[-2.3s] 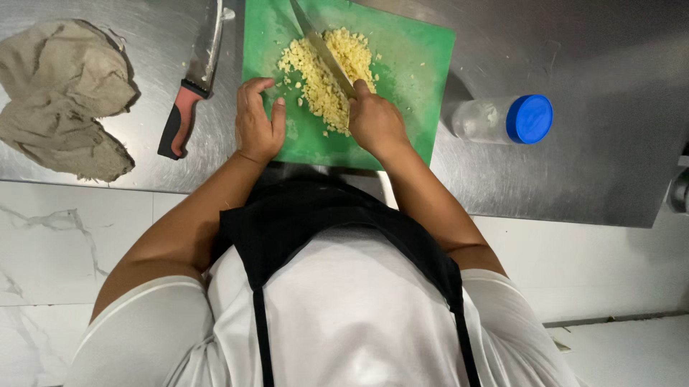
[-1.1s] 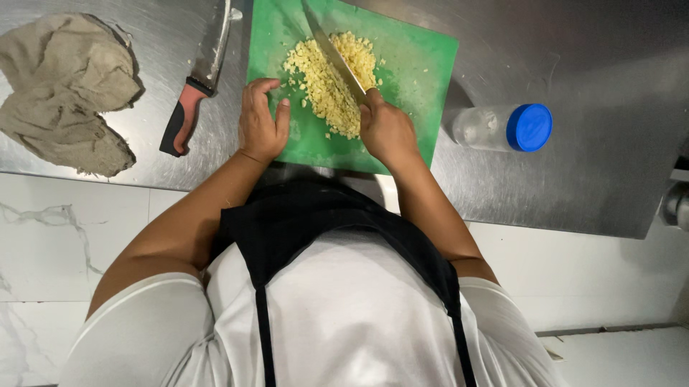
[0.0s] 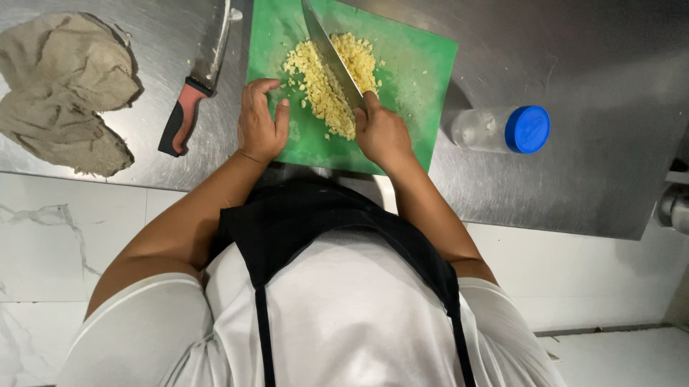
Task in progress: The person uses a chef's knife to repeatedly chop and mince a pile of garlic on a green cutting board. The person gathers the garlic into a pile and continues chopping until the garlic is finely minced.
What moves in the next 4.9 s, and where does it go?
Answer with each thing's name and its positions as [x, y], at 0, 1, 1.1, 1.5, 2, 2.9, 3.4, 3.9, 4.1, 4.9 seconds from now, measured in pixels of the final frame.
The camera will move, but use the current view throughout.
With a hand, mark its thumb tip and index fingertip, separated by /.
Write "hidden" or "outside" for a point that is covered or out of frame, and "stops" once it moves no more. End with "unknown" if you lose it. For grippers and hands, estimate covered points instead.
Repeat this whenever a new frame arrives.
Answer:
chef's knife with brown handle: [343, 75] [318, 85] [320, 87] [329, 84] [337, 82] [351, 78] [349, 79] [327, 87] [324, 87] [321, 87]
right hand: [359, 113]/[366, 104] [341, 124]/[349, 119] [339, 122]/[348, 116] [349, 119]/[358, 112] [355, 118]/[363, 110] [366, 117]/[374, 109] [365, 115]/[371, 109] [344, 122]/[353, 113] [343, 125]/[351, 116] [342, 125]/[351, 120]

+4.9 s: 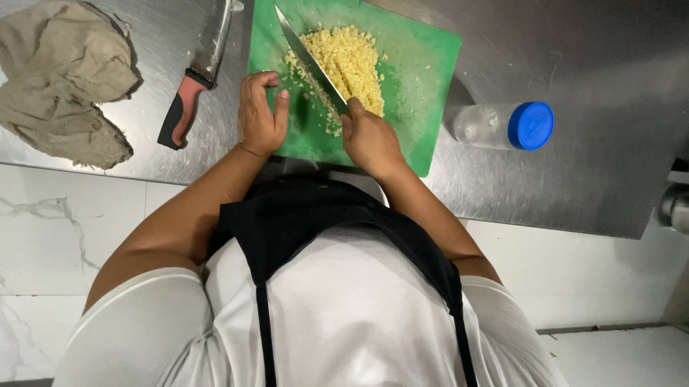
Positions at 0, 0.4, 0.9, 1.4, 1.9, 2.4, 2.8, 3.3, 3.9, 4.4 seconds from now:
chef's knife with brown handle: [323, 81] [325, 82] [313, 81] [357, 70] [352, 71] [414, 14] [375, 43] [358, 71] [336, 65] [312, 65]
pile of minced garlic: [341, 72] [341, 72] [344, 67] [342, 71] [350, 76] [350, 76] [357, 86] [338, 80] stops
right hand: [345, 120]/[353, 114] [345, 119]/[353, 114] [335, 120]/[343, 115] [370, 111]/[378, 98] [373, 103]/[378, 100] [415, 10]/[433, 4] [376, 52]/[402, 48] [376, 108]/[384, 105] [350, 98]/[358, 92] [329, 100]/[337, 96]

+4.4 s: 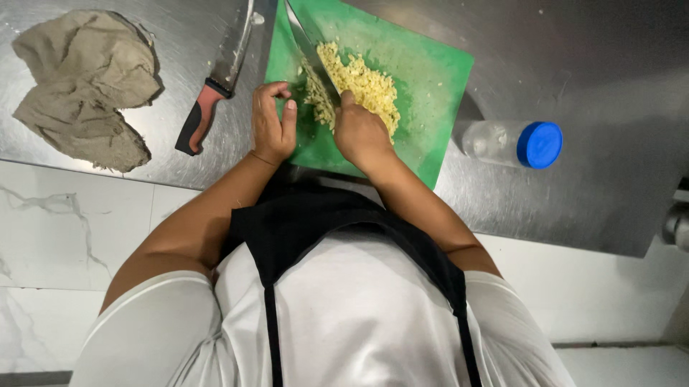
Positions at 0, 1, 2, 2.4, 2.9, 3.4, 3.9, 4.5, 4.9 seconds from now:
chef's knife with brown handle: [324, 77] [373, 66] [363, 70] [397, 93] [376, 85] [374, 75] [405, 82] [383, 86] [356, 88]
right hand: [339, 111]/[347, 107] [380, 106]/[392, 93] [375, 108]/[385, 96] [404, 123]/[412, 120] [388, 120]/[396, 114] [382, 114]/[388, 106] [408, 114]/[417, 102] [390, 130]/[399, 115] [372, 131]/[378, 122]

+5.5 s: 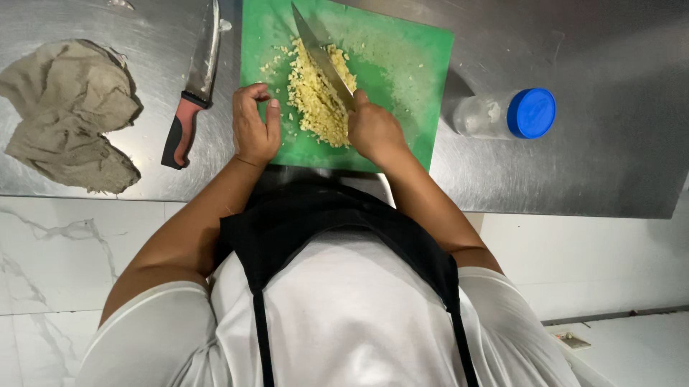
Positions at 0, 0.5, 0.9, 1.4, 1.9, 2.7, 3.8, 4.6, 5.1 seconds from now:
chef's knife with brown handle: [334, 77] [344, 71] [341, 77] [372, 83] [328, 76] [322, 81] [326, 68] [334, 77] [318, 85]
right hand: [352, 113]/[359, 102] [361, 111]/[369, 97] [357, 109]/[363, 91] [380, 113]/[384, 97] [349, 117]/[355, 105] [346, 113]/[352, 105] [345, 105]/[352, 92] [356, 112]/[363, 97] [341, 123]/[348, 117]

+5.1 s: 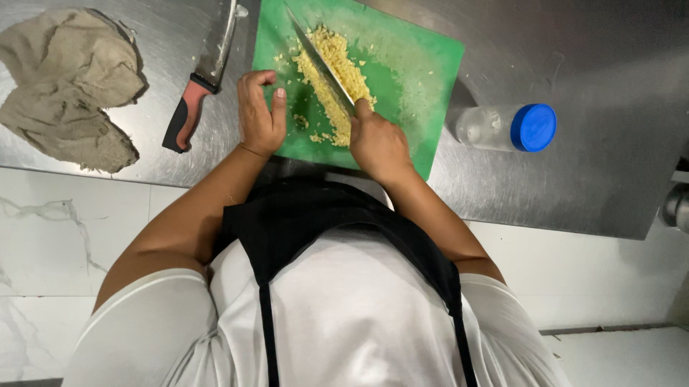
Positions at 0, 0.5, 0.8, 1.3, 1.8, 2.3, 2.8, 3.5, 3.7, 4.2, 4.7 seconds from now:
chef's knife with brown handle: [334, 83] [332, 84] [346, 84] [423, 152] [393, 116] [401, 89] [336, 85] [419, 82] [398, 83] [347, 82] [326, 80]
pile of minced garlic: [333, 84] [333, 84] [333, 84] [347, 93] [345, 81] [331, 79] stops
right hand: [352, 123]/[360, 118] [352, 120]/[358, 111] [367, 115]/[370, 105] [435, 180]/[436, 154] [406, 138]/[407, 118] [426, 107]/[428, 99] [359, 114]/[365, 110] [421, 109]/[419, 113] [405, 106]/[401, 107] [365, 114]/[372, 112] [346, 112]/[354, 111]

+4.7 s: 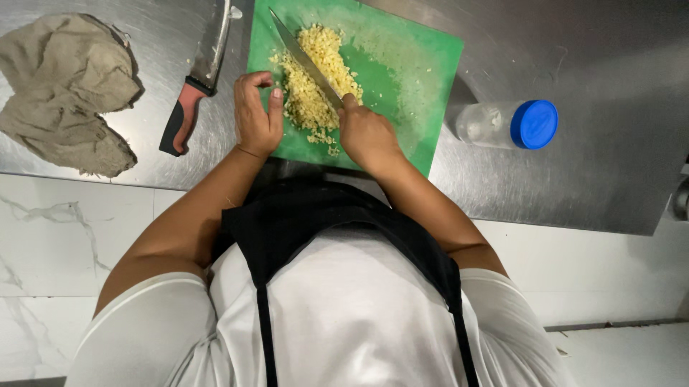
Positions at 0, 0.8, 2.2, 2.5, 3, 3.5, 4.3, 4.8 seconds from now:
chef's knife with brown handle: [321, 81] [339, 74] [315, 82] [339, 77] [357, 66] [343, 68] [326, 78] [332, 86]
left hand: [277, 92]/[268, 77] [277, 92]/[267, 75] [277, 92]/[268, 77] [278, 93]/[269, 78] [278, 92]/[269, 77] [278, 91]/[269, 78] [250, 86]/[241, 70] [257, 89]/[242, 69]
right hand: [341, 113]/[350, 111] [357, 109]/[366, 104] [340, 114]/[347, 111] [358, 105]/[365, 103] [374, 98]/[381, 95] [361, 100]/[369, 96] [344, 120]/[351, 115] [348, 118]/[356, 98]

